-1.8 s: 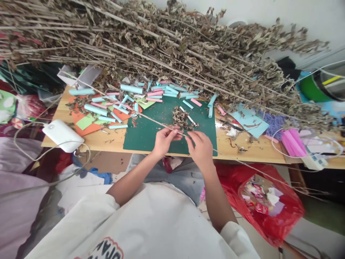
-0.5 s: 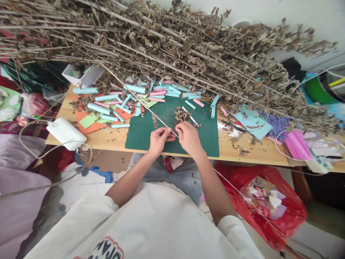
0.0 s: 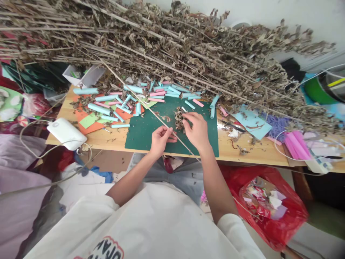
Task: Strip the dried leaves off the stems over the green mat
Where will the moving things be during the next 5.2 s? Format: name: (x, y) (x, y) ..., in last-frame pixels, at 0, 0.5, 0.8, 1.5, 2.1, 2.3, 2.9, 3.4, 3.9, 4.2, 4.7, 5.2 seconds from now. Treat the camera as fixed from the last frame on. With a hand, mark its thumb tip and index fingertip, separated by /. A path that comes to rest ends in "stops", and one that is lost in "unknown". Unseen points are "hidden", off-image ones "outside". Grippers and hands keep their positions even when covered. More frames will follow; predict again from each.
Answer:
long, nearly bare dried stem: (176, 135) (177, 136) (175, 140) (181, 147) (182, 153) (189, 150) hidden hidden hidden hidden hidden hidden
left hand: (172, 129)/(170, 133) (180, 137)/(176, 137) (175, 132)/(171, 134) (184, 146)/(181, 148) (186, 155)/(184, 157) (196, 166)/(195, 167) (177, 157)/(180, 163) (170, 153)/(173, 156) (160, 150)/(164, 151) (159, 153)/(163, 155) (159, 151)/(163, 154) (161, 156)/(165, 158)
right hand: (185, 120)/(180, 115) (166, 118)/(164, 119) (174, 118)/(171, 121) (168, 111)/(167, 113) (186, 128)/(182, 129) (185, 150)/(184, 144) (207, 225)/(208, 230) (213, 157)/(210, 156) (202, 100)/(200, 99) (198, 98)/(198, 98) (222, 74)/(222, 72) (219, 66)/(218, 66)

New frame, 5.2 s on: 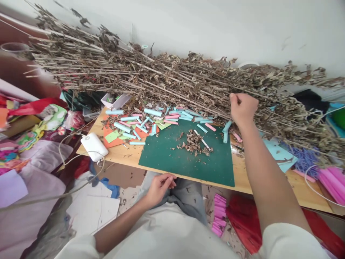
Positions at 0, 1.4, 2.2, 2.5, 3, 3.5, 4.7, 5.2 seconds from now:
long leafy dried stem with a thin curved tip: (178, 85) (161, 86) (142, 95) (134, 101) (130, 64) (119, 103) (125, 104) (134, 102)
left hand: (172, 176)/(176, 179) (171, 102)/(171, 97) (111, 93)/(116, 93) (92, 99)/(94, 93) (104, 88)/(112, 92) (99, 101)/(101, 101) (148, 125)/(150, 123) (195, 137)/(193, 136)
right hand: (232, 97)/(231, 96) (201, 96)/(198, 92) (231, 110)/(228, 106) (238, 108)/(232, 105) (211, 125)/(205, 120) (220, 142)/(213, 139) (203, 145)/(199, 144) (199, 146)/(199, 140)

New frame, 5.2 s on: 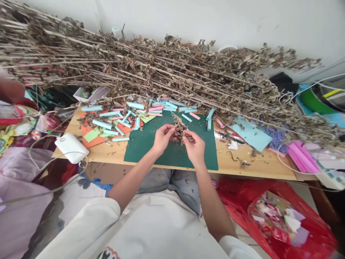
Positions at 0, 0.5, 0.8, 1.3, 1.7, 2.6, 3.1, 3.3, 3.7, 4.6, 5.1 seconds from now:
long leafy dried stem with a thin curved tip: (111, 97) (109, 95) (111, 96) (110, 96) (109, 98) (111, 97) (114, 97) (114, 96) (115, 93) (117, 93) (118, 91)
left hand: (177, 129)/(176, 128) (178, 127)/(178, 127) (176, 128)/(177, 125) (176, 127)/(174, 128) (179, 129)/(175, 128) (174, 126)/(172, 118) (182, 131)/(180, 122) (183, 129)/(182, 129) (178, 123)/(178, 124) (180, 124)/(182, 127) (181, 124)/(183, 126)
right hand: (182, 137)/(182, 131) (184, 134)/(184, 131) (183, 131)/(185, 128) (188, 128)/(185, 123) (183, 131)/(181, 130) (183, 131)/(181, 130) (184, 131)/(183, 131) (183, 131)/(181, 131) (187, 131)/(185, 126) (181, 129)/(178, 129) (186, 131)/(183, 130)

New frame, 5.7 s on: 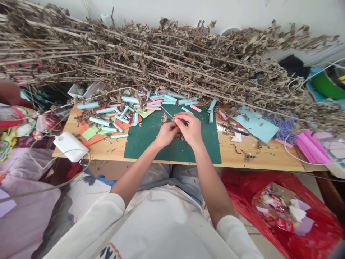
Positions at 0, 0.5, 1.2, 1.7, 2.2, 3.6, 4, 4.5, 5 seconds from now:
long leafy dried stem with a thin curved tip: (109, 91) (107, 96) (109, 94) (108, 97) (108, 97) (109, 94) (108, 95) (110, 100) (112, 97)
left hand: (183, 126)/(180, 132) (157, 102)/(161, 100) (153, 89)/(157, 94) (155, 90)/(159, 95) (155, 91)/(159, 97) (152, 90)/(155, 94) (150, 89)/(154, 93) (158, 98)/(162, 101) (149, 92)/(154, 97)
right hand: (176, 119)/(173, 120) (178, 119)/(178, 121) (183, 123)/(182, 123) (179, 117)/(179, 116) (186, 121)/(183, 123) (181, 121)/(179, 121) (187, 122)/(185, 119) (171, 110)/(167, 110) (178, 119)/(176, 117)

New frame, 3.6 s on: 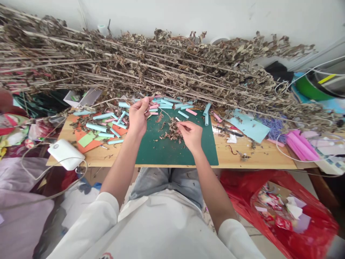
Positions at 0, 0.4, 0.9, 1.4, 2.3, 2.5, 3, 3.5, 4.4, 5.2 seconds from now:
long leafy dried stem with a thin curved tip: (107, 101) (106, 101) (108, 106) (110, 104) (108, 114) (114, 111) (126, 120) (127, 123) (126, 121) (129, 128)
left hand: (149, 96)/(152, 100) (147, 95)/(151, 99) (155, 104)/(159, 106) (147, 98)/(151, 103) (127, 118)/(140, 124) (129, 106)/(139, 106) (154, 116)/(158, 117) (159, 118)/(163, 119) (161, 120)/(160, 118) (181, 129)/(181, 125)
right hand: (179, 125)/(176, 125) (184, 126)/(182, 123) (168, 115)/(164, 115) (175, 123)/(173, 121) (177, 110)/(175, 115) (200, 117)/(196, 120) (213, 138)/(212, 136) unknown

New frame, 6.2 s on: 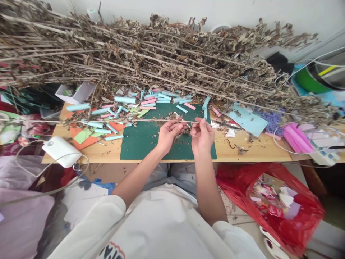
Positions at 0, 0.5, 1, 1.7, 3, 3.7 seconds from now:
long leafy dried stem with a thin curved tip: (130, 120) (149, 127) (153, 130) (150, 129) (149, 131) (157, 130)
left hand: (182, 126)/(181, 120) (163, 123)/(165, 124) (164, 128)/(166, 126) (163, 128)/(165, 126) (167, 133)/(166, 134) (170, 131)/(171, 134)
right hand: (204, 119)/(197, 120) (223, 133)/(215, 133) (194, 133)/(192, 125) (196, 121)/(191, 119) (174, 133)/(172, 132) (181, 140)/(182, 137)

